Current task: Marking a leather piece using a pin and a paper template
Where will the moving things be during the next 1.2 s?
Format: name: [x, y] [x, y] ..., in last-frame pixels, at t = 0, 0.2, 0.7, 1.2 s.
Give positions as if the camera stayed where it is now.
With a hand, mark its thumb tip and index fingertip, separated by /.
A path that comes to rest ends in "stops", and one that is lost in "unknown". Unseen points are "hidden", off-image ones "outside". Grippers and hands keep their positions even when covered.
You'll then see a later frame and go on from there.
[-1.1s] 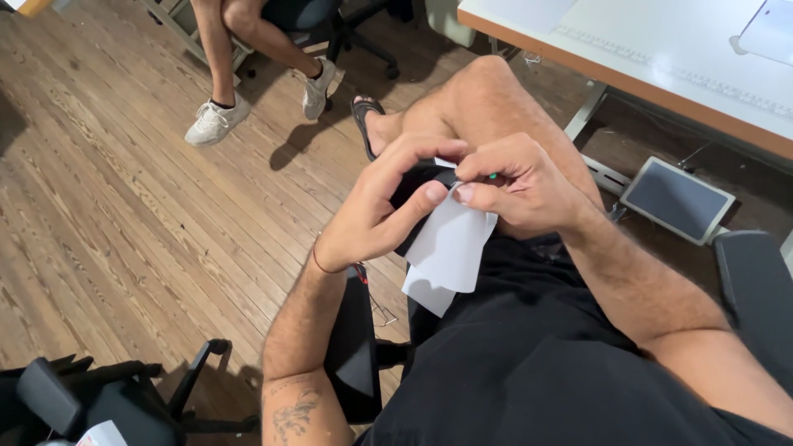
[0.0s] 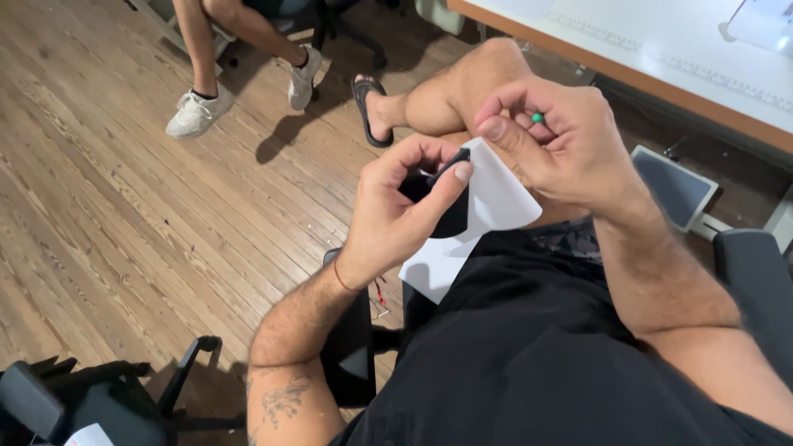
black leather piece: [442, 202] [435, 208] [428, 218] [399, 208]
white paper template: [486, 204] [481, 211] [468, 219] [431, 235]
green-headed pin: [537, 119] [533, 131] [518, 94] [497, 173]
left hand: [464, 165]/[458, 167] [455, 172]/[450, 174] [439, 178]/[435, 176] [426, 184]/[418, 181]
right hand: [480, 120]/[485, 128] [486, 126]/[473, 138] [470, 85]/[470, 92] [434, 179]/[437, 172]

